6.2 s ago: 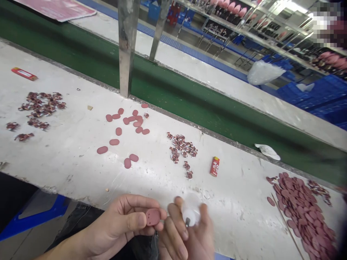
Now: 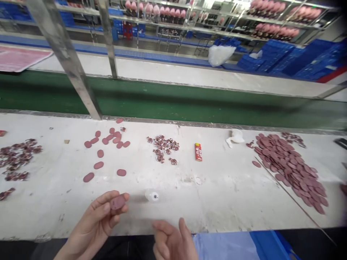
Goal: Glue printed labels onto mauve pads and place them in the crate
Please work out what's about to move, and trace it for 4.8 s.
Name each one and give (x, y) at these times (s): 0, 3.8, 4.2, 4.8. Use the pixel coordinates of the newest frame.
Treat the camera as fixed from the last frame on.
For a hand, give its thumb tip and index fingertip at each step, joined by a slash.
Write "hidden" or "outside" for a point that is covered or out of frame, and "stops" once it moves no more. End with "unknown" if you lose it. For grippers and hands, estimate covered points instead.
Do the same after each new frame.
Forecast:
clear glue bottle: (152, 196) hidden (168, 197) (152, 189)
mauve oval pad: (118, 203) (137, 221) (131, 216) (118, 201)
left hand: (117, 200)/(117, 192) (132, 223)/(141, 211) (127, 217)/(133, 207) (115, 198)/(119, 193)

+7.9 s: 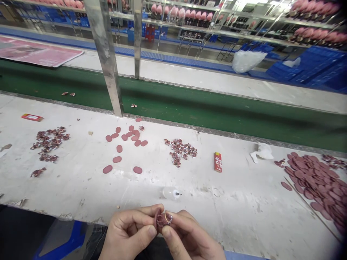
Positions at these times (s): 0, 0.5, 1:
mauve oval pad: (159, 220) (165, 220) outside
left hand: (156, 225)/(157, 228) (154, 226)/(155, 210) (141, 175)/(143, 173)

